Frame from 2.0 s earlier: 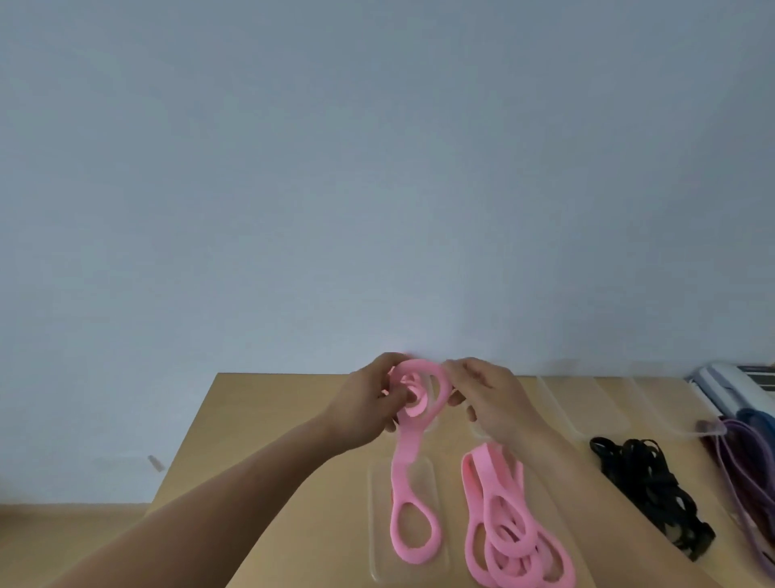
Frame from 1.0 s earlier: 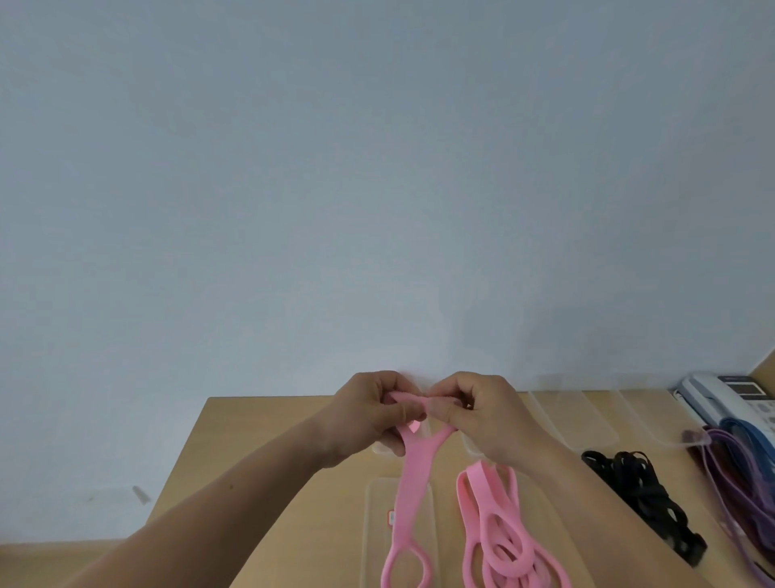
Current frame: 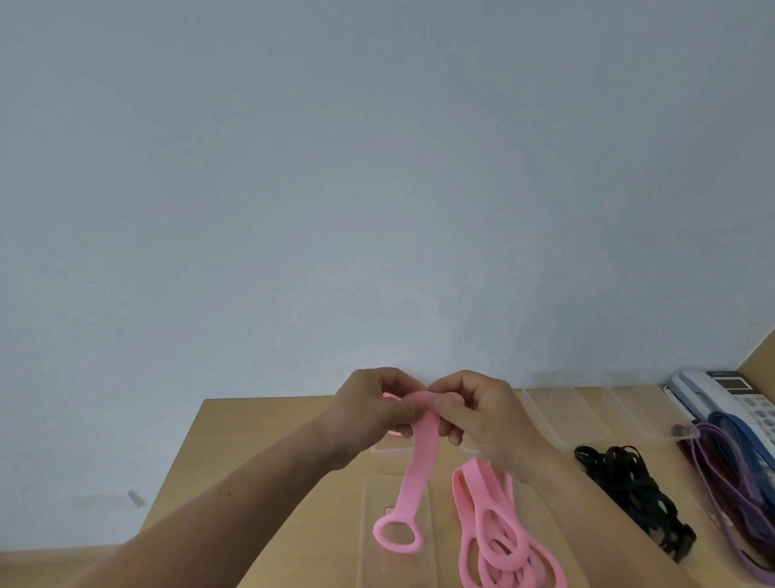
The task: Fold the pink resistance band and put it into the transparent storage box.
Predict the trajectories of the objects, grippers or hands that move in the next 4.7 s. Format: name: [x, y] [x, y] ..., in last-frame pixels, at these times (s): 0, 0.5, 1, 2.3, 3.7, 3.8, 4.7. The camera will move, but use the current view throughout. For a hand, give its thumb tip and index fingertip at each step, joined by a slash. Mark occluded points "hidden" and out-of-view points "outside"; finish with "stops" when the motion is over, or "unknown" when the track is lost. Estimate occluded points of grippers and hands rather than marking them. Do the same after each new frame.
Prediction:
pink resistance band: [423, 458] [442, 458] [434, 449] [431, 437] stops
left hand: [423, 408]/[421, 404] [432, 403]/[446, 419] [434, 408]/[430, 394] [434, 414]/[427, 393] [419, 409]/[414, 389] [412, 395]/[419, 396] [424, 420]/[413, 397]
right hand: [425, 397]/[428, 400] [440, 399]/[439, 394] [445, 405]/[445, 379] [435, 397]/[435, 398] [419, 392]/[424, 384] [415, 398]/[421, 381] [428, 395]/[432, 402]

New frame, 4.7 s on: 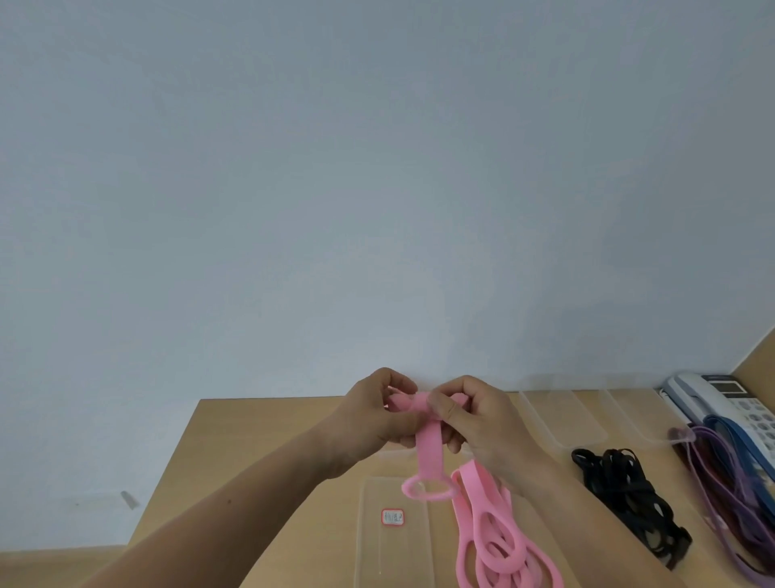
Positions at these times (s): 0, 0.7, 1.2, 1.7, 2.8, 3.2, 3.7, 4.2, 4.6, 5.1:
pink resistance band: [427, 434] [426, 434] [429, 434] [416, 435] [425, 425] [426, 427] [429, 420] [423, 416] [425, 409] [433, 408]
left hand: [424, 422]/[413, 399] [427, 418]/[421, 402] [430, 425]/[420, 425] [420, 417]/[412, 408] [429, 428]/[428, 420] [428, 442]/[424, 408] [422, 429]/[428, 414] [421, 416]/[418, 405] [425, 425]/[428, 407] [422, 406]/[431, 392]
right hand: [428, 396]/[432, 404] [426, 402]/[429, 396] [427, 398]/[431, 407] [416, 431]/[419, 397] [423, 445]/[427, 404] [433, 400]/[425, 414] [423, 424]/[433, 402] [430, 403]/[433, 395] [433, 396]/[426, 388] [443, 389]/[435, 390]

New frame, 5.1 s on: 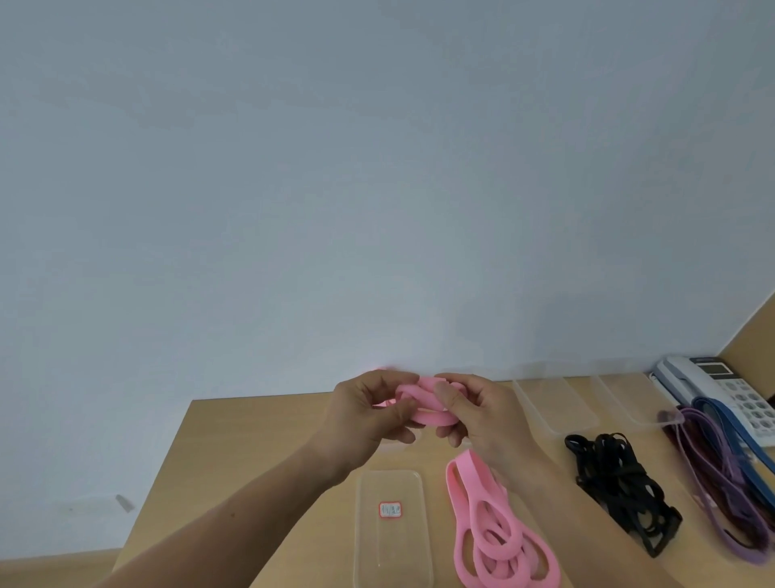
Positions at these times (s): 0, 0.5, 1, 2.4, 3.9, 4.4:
pink resistance band: [426, 401] [422, 413] [407, 408] [387, 418] [377, 426] [377, 426]
left hand: [415, 400]/[423, 385] [421, 393]/[417, 366] [405, 389]/[418, 405] [364, 409]/[362, 404] [344, 465]/[352, 439] [335, 495]/[339, 475]
right hand: [436, 382]/[428, 383] [426, 394]/[418, 389] [430, 399]/[421, 387] [401, 427]/[398, 416] [401, 485]/[411, 483] [369, 531]/[422, 511]

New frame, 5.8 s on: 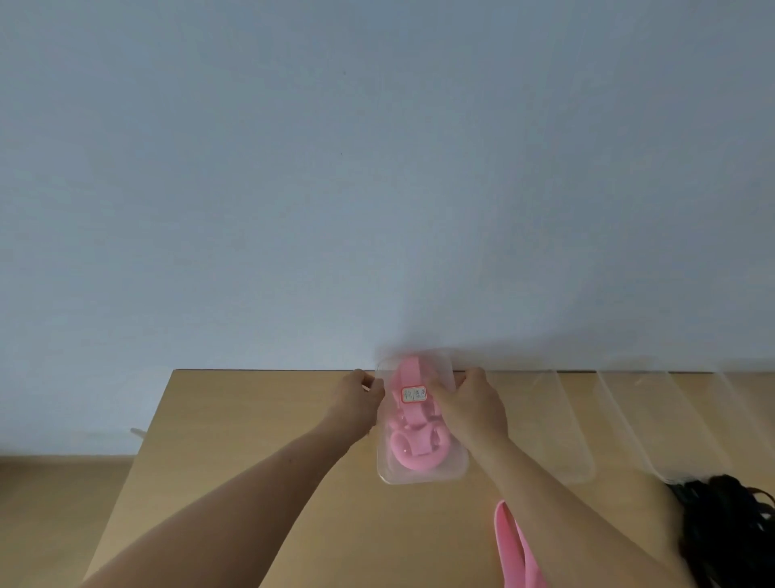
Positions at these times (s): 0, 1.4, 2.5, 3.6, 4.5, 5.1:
transparent lid with label: [419, 417] [403, 445] [407, 465] [416, 465] [416, 432] [417, 418]
transparent storage box: [419, 419] [406, 475] [407, 475] [416, 471] [416, 437] [416, 423]
left hand: [376, 382]/[377, 393] [366, 398]/[373, 412] [367, 425]/[368, 392] [431, 469]/[410, 402] [433, 431]/[407, 369] [431, 456]/[408, 380]
right hand: [428, 371]/[459, 389] [430, 393]/[446, 392] [425, 413]/[456, 454] [447, 398]/[451, 429] [443, 459]/[439, 471] [440, 447]/[437, 466]

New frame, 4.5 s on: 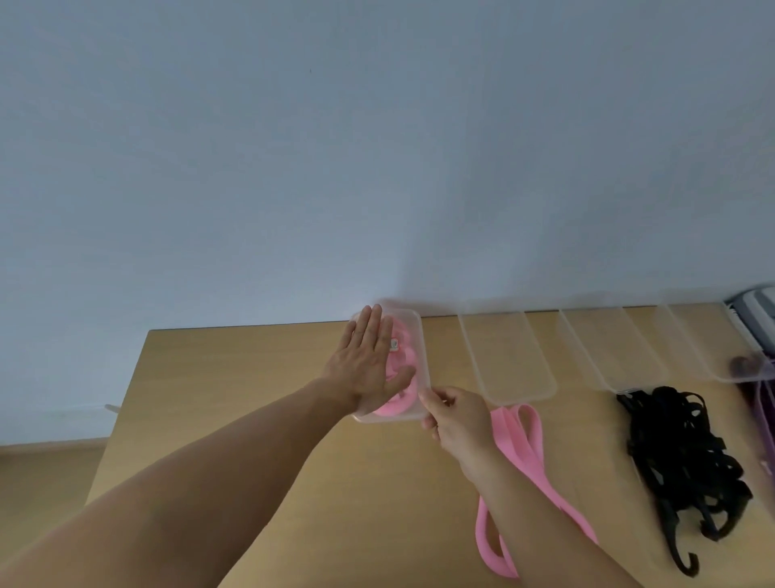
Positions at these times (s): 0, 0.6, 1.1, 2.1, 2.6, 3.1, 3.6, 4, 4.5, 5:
pink resistance band: hidden hidden hidden [530, 490] [621, 471] [691, 474] [688, 460] [736, 467] [727, 437] [728, 458]
transparent lid with label: [395, 364] [396, 351] [399, 353] [411, 350] stops
transparent storage box: [395, 369] [397, 355] [400, 358] [419, 361] stops
left hand: [410, 365]/[384, 312] [410, 387]/[385, 323] [404, 365]/[385, 319] [500, 492]/[507, 456] [609, 394]/[584, 406] [687, 320]/[671, 372] [700, 352]/[671, 353] [733, 359]/[686, 343] [762, 340]/[719, 346] [723, 343]/[710, 329]
right hand: [421, 389]/[417, 400] [418, 380]/[416, 397] [427, 380]/[425, 389] [540, 531]/[540, 527] [635, 398]/[628, 403] [682, 341]/[673, 325] [728, 314]/[699, 341] [733, 349]/[753, 358] [739, 333]/[747, 338] [764, 344]/[747, 337]

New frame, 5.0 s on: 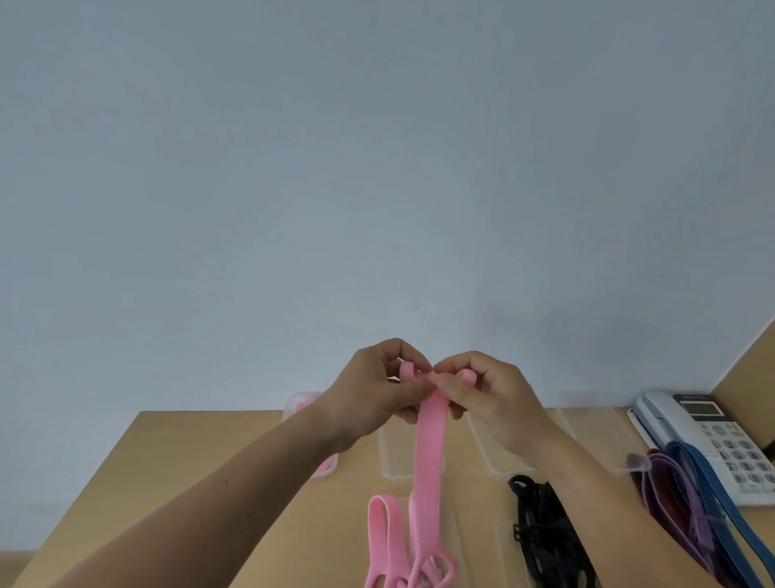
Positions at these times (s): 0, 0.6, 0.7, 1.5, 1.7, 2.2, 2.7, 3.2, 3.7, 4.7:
pink resistance band: [430, 455] [422, 452] [422, 462] [421, 456] [424, 467] [427, 442] [418, 440] [424, 440] stops
left hand: [428, 383]/[423, 376] [425, 396]/[413, 399] [424, 388]/[413, 402] [425, 408]/[414, 389] [429, 416]/[422, 403] [432, 393]/[438, 395] [418, 397]/[414, 386] [424, 402]/[410, 396] [429, 396]/[416, 390] [414, 404]/[412, 394]
right hand: [435, 379]/[433, 377] [422, 396]/[419, 389] [424, 399]/[417, 394] [429, 401]/[423, 401] [433, 400]/[428, 390] [430, 403]/[426, 383] [424, 382]/[428, 390] [424, 392]/[425, 383] [419, 402]/[425, 380] [414, 400]/[418, 380]

